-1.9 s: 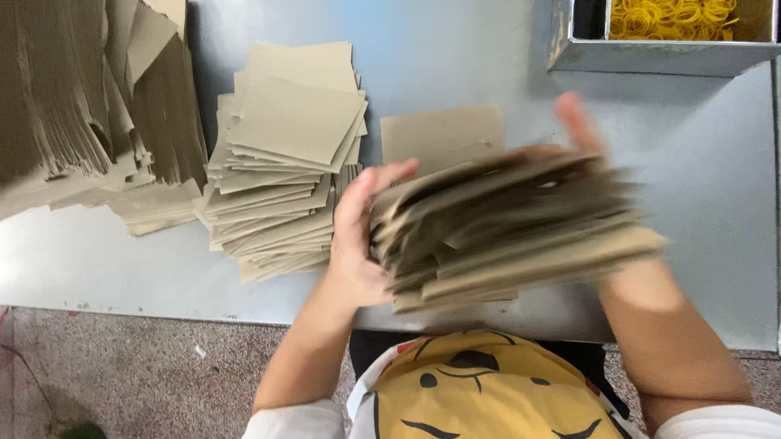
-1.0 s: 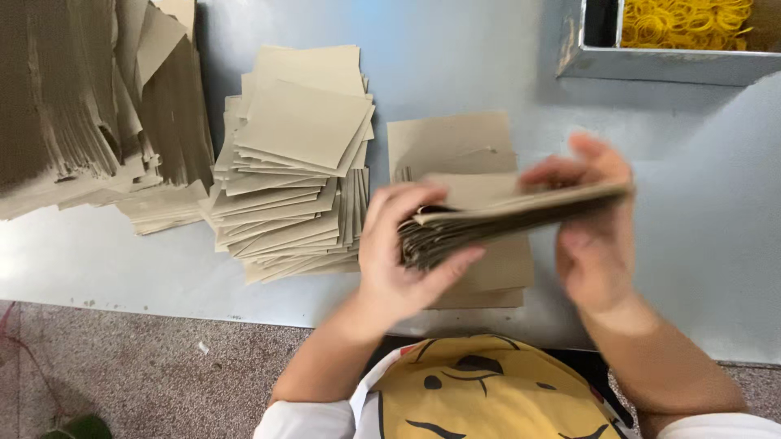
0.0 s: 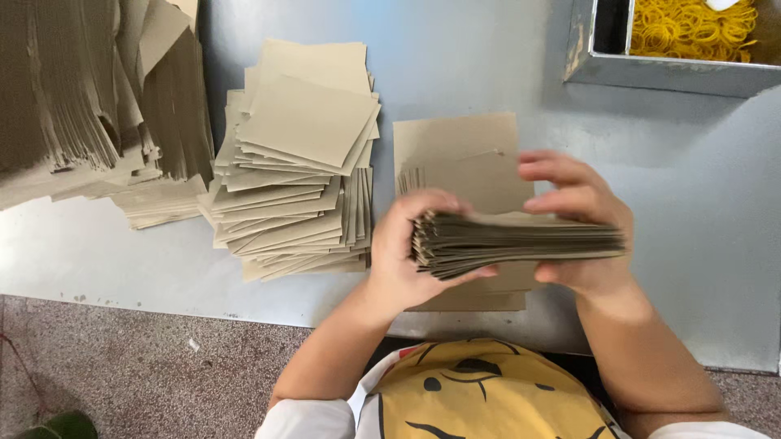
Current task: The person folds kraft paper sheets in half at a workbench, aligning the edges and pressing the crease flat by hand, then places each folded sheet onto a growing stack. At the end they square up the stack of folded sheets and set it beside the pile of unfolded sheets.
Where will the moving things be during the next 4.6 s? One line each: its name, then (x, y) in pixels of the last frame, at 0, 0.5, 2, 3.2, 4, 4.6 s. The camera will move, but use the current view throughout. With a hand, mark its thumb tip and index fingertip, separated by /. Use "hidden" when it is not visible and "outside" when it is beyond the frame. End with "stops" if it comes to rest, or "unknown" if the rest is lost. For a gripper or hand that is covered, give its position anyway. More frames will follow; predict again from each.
bundle of folded kraft sheets: (515, 241) (552, 209) (489, 234) hidden hidden hidden
squared stack of folded kraft sheets: (466, 195) (466, 195) (466, 237) (524, 254) (495, 239) (504, 258)
left hand: (489, 269)/(445, 194) (485, 250)/(478, 222) (443, 241)/(380, 195) (474, 310)/(379, 185) (470, 272)/(434, 219) (450, 256)/(431, 208)
right hand: (535, 274)/(533, 200) (550, 272)/(601, 184) (506, 225)/(544, 159) (551, 309)/(613, 167) (510, 289)/(528, 172) (497, 251)/(505, 217)

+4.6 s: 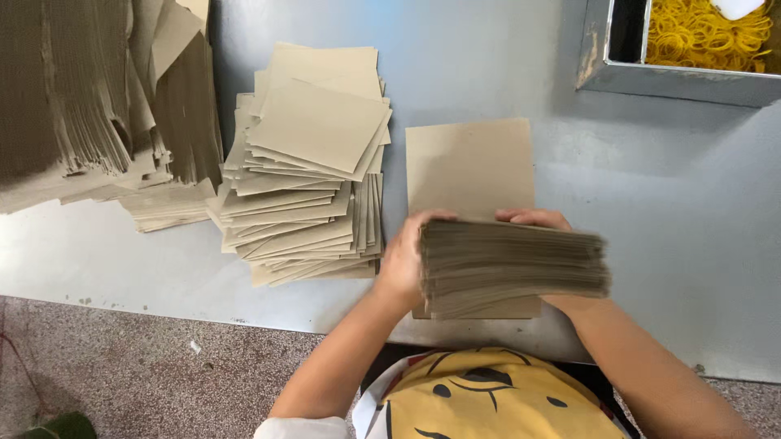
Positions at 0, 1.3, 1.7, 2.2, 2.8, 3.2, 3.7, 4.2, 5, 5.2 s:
squared stack of folded kraft sheets: (512, 266) (485, 181) stops
bundle of folded kraft sheets: (317, 124) (322, 120) (323, 117) (209, 123) (518, 145) (559, 207) (530, 226) (544, 207) (518, 239) (527, 234)
left hand: (458, 263)/(439, 214) (310, 235)/(298, 217) (306, 204)/(264, 185) (276, 157)/(122, 197) (447, 208)/(279, 75) (472, 248)/(428, 169) (460, 261)/(423, 176) (499, 293)/(442, 158) (482, 266)/(448, 192) (476, 251)/(447, 200)
right hand: (504, 259)/(514, 225) (346, 211)/(333, 133) (355, 185)/(329, 134) (319, 193)/(293, 122) (593, 205)/(645, 63) (641, 188)/(588, 133) (642, 272)/(609, 152) (591, 217)/(624, 106) (473, 299)/(555, 149) (442, 310)/(450, 192)

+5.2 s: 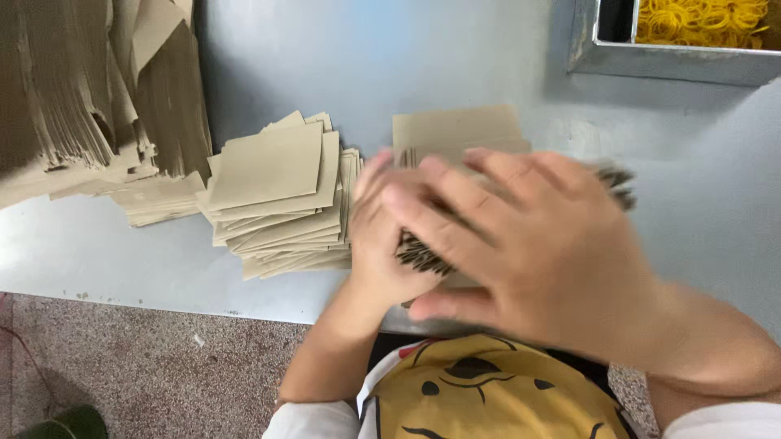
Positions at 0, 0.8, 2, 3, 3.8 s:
bundle of folded kraft sheets: (506, 217) (543, 216) (539, 211) (541, 172) (661, 232)
left hand: (464, 238)/(433, 186) (502, 248)/(465, 177) (467, 242)/(453, 174) (488, 244)/(481, 222) (600, 329)/(528, 319)
right hand: (427, 296)/(430, 176) (563, 231)/(553, 178) (536, 222)/(541, 194) (424, 256)/(477, 222) (685, 214)/(706, 242)

